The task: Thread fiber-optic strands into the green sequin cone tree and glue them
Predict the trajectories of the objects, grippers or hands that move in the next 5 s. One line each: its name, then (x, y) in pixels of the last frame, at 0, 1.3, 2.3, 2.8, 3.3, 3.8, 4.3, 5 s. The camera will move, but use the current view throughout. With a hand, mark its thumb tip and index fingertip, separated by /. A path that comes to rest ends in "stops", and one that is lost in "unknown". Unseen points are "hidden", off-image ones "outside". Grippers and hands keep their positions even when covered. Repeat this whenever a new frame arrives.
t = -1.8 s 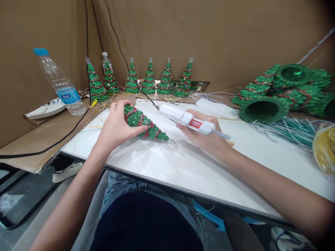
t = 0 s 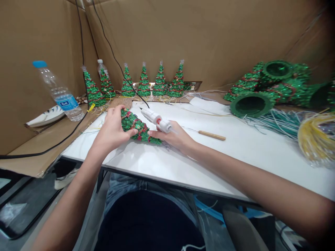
white hot glue gun: (157, 121) (176, 129) (169, 143) (168, 144) (168, 144) (169, 142) (171, 141) (171, 139)
left hand: (136, 129)/(127, 109) (130, 132)/(126, 109) (129, 135)/(126, 109) stops
right hand: (148, 132)/(161, 135) (170, 132)/(171, 132) (171, 131)/(170, 131) (169, 129)/(171, 130) (171, 128)/(172, 131) (172, 128)/(170, 129) (172, 127)/(169, 127) (171, 126)/(168, 125)

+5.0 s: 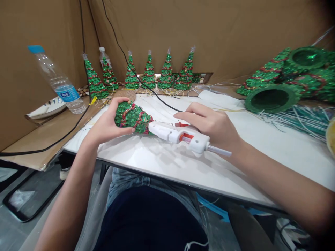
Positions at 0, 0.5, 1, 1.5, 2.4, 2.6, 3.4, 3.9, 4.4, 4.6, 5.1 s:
green sequin cone tree with red garland: (136, 118) (137, 118) (137, 118) (137, 118) (137, 118) (137, 118) (142, 119) stops
white hot glue gun: (180, 135) (175, 138) (176, 136) (176, 136) (178, 135) (177, 136) (196, 111) (201, 104) (202, 101) stops
left hand: (133, 129)/(130, 102) (134, 129)/(129, 102) (134, 128)/(129, 101) (133, 127)/(129, 102) (134, 128)/(130, 101) (134, 128)/(130, 102) (139, 124)/(131, 102) (140, 123)/(132, 101) (137, 128)/(132, 100) (134, 128)/(132, 98) (132, 101)/(131, 97)
right hand: (181, 121)/(176, 120) (180, 123)/(177, 123) (182, 122)/(178, 124) (182, 124)/(178, 125) (182, 124)/(178, 124) (184, 123)/(178, 123) (193, 115)/(198, 122) (194, 109)/(201, 110) (196, 109)/(205, 107) (198, 109)/(208, 107) (200, 109)/(208, 108)

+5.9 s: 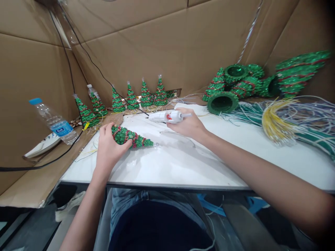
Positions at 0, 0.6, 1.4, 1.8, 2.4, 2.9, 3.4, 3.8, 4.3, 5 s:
white hot glue gun: (167, 116) (166, 117) (165, 119) (164, 123) (159, 133) (156, 136) stops
right hand: (168, 123)/(170, 122) (168, 124)/(172, 123) (166, 126)/(170, 124) (164, 129)/(167, 127) (160, 138)/(159, 136) (159, 140)/(159, 139) stops

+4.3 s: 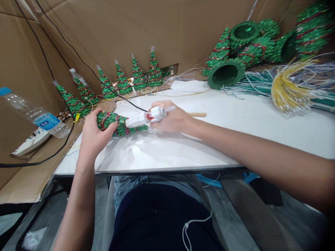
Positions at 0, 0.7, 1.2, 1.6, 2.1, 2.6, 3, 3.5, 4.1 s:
green sequin cone tree with red garland: (118, 124) (118, 124) (118, 124) (118, 124) (119, 125) (118, 125) (116, 126) (114, 127) (109, 128)
white hot glue gun: (147, 117) (147, 118) (148, 117) (147, 122) (151, 124) (157, 110) (147, 106) (132, 107) (132, 107)
left hand: (115, 123)/(104, 109) (117, 125)/(104, 109) (118, 125)/(104, 110) (117, 124)/(104, 110) (114, 121)/(103, 110) (116, 128)/(102, 111) (114, 128)/(102, 111) (117, 135)/(101, 115) (119, 136)/(101, 115)
right hand: (153, 123)/(153, 122) (153, 122)/(153, 123) (155, 120)/(153, 122) (155, 121)/(152, 119) (155, 110)/(155, 111) (167, 106)/(159, 101) (158, 110)/(149, 99) (136, 122)/(131, 121) (116, 134)/(119, 142)

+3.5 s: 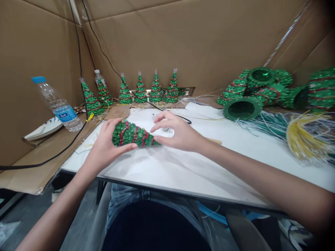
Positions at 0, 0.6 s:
right hand: (156, 136)/(151, 133) (139, 144)/(140, 152)

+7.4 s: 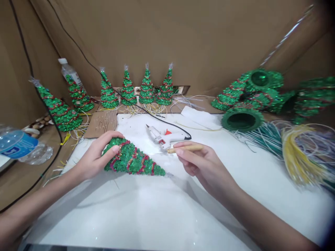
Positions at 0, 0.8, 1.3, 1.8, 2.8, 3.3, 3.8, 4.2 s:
wooden-handled awl: (177, 150) (172, 147) (168, 148) (166, 149) (165, 152) stops
left hand: (120, 146)/(123, 138) (114, 138)/(123, 136) (117, 139)/(125, 137) stops
right hand: (174, 148)/(172, 149) (176, 144)/(172, 148) (174, 146)/(170, 151) (173, 147)/(170, 153) (172, 156)/(165, 159) (173, 153)/(168, 159) (172, 157)/(165, 160) (172, 157)/(165, 160)

